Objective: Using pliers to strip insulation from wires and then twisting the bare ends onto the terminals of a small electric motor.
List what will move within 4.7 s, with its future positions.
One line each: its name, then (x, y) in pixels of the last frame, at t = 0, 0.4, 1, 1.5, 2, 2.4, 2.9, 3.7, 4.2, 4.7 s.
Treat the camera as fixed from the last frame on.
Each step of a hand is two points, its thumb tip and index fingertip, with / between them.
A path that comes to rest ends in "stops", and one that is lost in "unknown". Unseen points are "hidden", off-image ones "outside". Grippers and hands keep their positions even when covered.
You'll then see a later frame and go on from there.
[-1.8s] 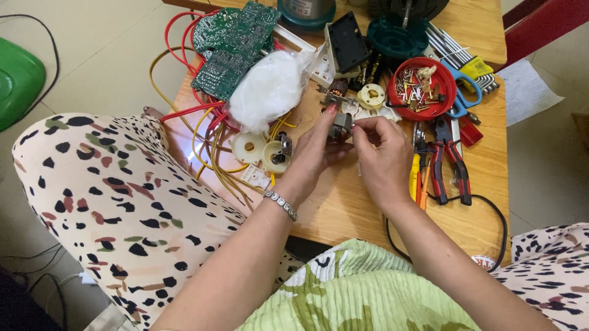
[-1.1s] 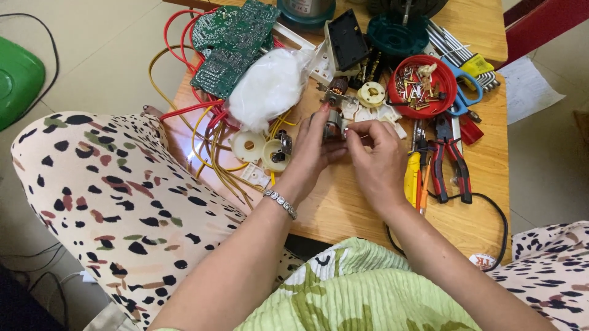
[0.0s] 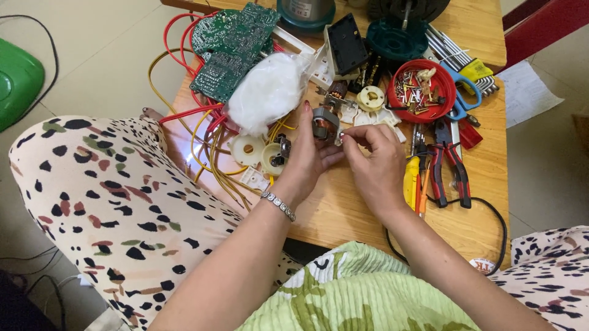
motor stator with copper windings: (325, 124) (334, 128) (339, 136) (341, 135) (342, 129) (346, 131) (352, 136) (344, 131) (340, 128) (336, 129)
small cotton wad: (339, 139) (342, 123) (348, 123) (343, 119) (354, 119) (364, 125) (359, 121) (364, 123) (356, 116) (346, 115)
left hand: (304, 99)/(327, 120) (322, 103)/(335, 122) (333, 103)/(336, 125) (333, 102)/(339, 131) (329, 105)/(341, 132) (338, 105)/(344, 136) (349, 115)/(348, 140) (335, 113)/(343, 136) (326, 102)/(343, 131) (325, 102)/(340, 132)
right hand: (346, 140)/(345, 137) (347, 127)/(346, 119) (353, 127)/(352, 123) (352, 123)/(351, 118) (359, 121)/(356, 116) (371, 126)/(367, 120) (368, 123)/(366, 118) (371, 124)/(366, 118) (363, 124)/(360, 116) (352, 122)/(350, 117)

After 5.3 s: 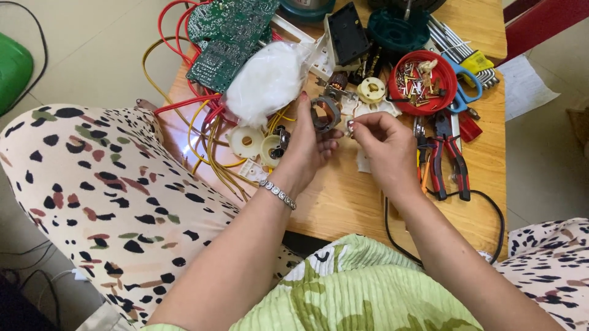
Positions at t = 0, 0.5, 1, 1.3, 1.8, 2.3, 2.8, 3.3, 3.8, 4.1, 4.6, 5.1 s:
motor stator with copper windings: (324, 114) (337, 115) (337, 116) (340, 117) (339, 116) (339, 116) (338, 114) (339, 108) (339, 113) (340, 112) (342, 113) (334, 125)
small cotton wad: (350, 128) (351, 128) (352, 127) (357, 118) (354, 116) (352, 120) (355, 119) (357, 118) (357, 123) (356, 124) (351, 131) hidden
left hand: (304, 90)/(334, 118) (324, 93)/(335, 111) (322, 97)/(328, 104) (325, 99)/(331, 104) (325, 99)/(329, 105) (326, 96)/(329, 103) (324, 98)/(328, 105) (328, 102)/(340, 111) (334, 104)/(342, 117) (339, 107)/(340, 116) (342, 111)/(346, 116) (333, 125)/(336, 129)
right hand: (355, 129)/(354, 124) (358, 128)/(358, 126) (358, 128)/(358, 126) (365, 118)/(365, 114) (362, 116)/(363, 113) (360, 121)/(361, 119) (364, 123)/(363, 121) (363, 122)/(362, 118) (366, 121)/(366, 120) (366, 123)/(364, 120) (358, 129)/(356, 129) (367, 131)/(367, 128)

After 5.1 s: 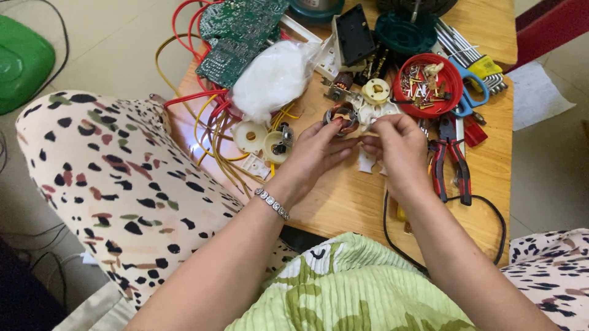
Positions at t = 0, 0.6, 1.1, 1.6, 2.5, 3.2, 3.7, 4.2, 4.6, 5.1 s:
motor stator with copper windings: (341, 120) (337, 136) hidden hidden (302, 139) stops
cream plastic disc with brass contacts: (375, 91) (375, 91) (375, 91) (375, 91) (381, 93) (369, 119) (362, 133) (363, 136) stops
small cotton wad: hidden hidden hidden hidden hidden hidden (376, 130) (392, 133) (377, 137) (372, 133)
left hand: (340, 119)/(343, 124) (332, 132)/(335, 139) (371, 134)/(364, 128) (340, 117)/(336, 114) (366, 135)/(367, 124) (363, 132)/(356, 133) (356, 132)/(355, 121) (362, 139)/(358, 119) (368, 149)/(361, 122) (369, 150)/(363, 126)
right hand: (374, 126)/(374, 124) (340, 133)/(341, 134) (338, 138)/(345, 136) (325, 149)/(319, 153) (373, 118)/(384, 96) (380, 125)/(382, 122) (384, 134)/(379, 131) (397, 133)/(400, 111) (381, 140)/(382, 121) (378, 134)/(375, 125)

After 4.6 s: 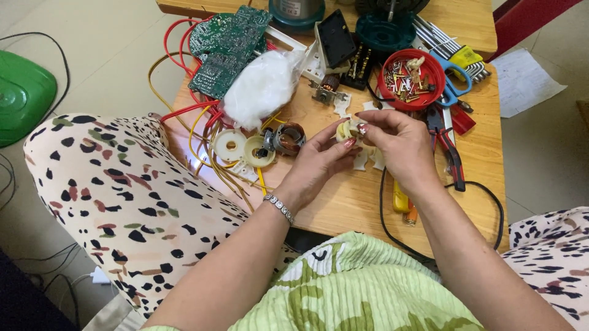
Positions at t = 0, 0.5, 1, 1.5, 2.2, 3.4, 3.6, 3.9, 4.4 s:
small cotton wad: (360, 130) (356, 126) (351, 126) (355, 135) (352, 135) (354, 122) (349, 121) (347, 121) (355, 122)
right hand: (365, 132)/(363, 113) (361, 127)/(358, 119) (357, 129)/(352, 120) (363, 138)/(361, 132) (358, 136)/(355, 128) (362, 122)/(362, 114) (352, 125)/(352, 118) (354, 127)/(351, 116) (362, 125)/(358, 116)

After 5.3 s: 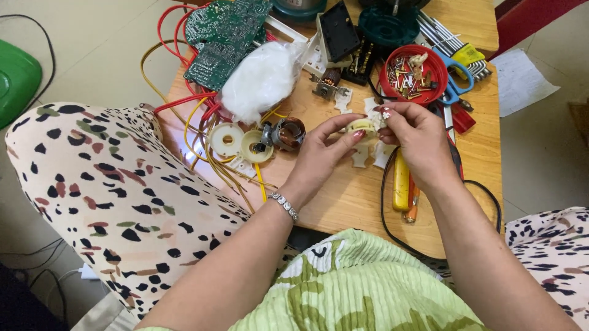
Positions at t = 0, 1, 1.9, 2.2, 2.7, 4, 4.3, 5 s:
small cotton wad: (379, 118) (367, 127) (369, 128) (370, 126) (367, 129) (364, 133) (369, 129) (367, 130)
right hand: (388, 115)/(382, 107) (370, 130)/(371, 121) (371, 131)/(372, 123) (376, 127)/(374, 115) (370, 131)/(371, 122) (368, 130)/(369, 123) (375, 128)/(375, 120) (372, 126)/(373, 119)

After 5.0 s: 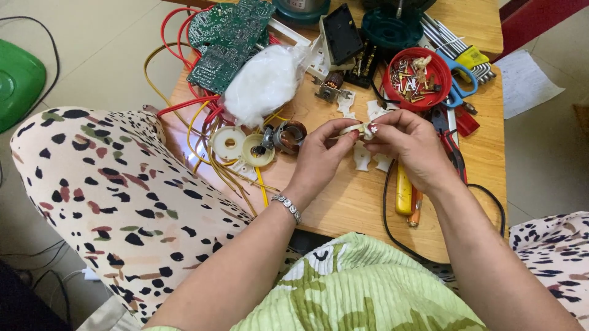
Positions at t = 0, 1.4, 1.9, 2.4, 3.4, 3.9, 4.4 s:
left hand: (357, 137)/(358, 125) (356, 136)/(359, 124) (357, 137)/(358, 125) (359, 138)/(360, 125) (350, 132)/(347, 123) (345, 131)/(343, 123) (338, 125)/(340, 117)

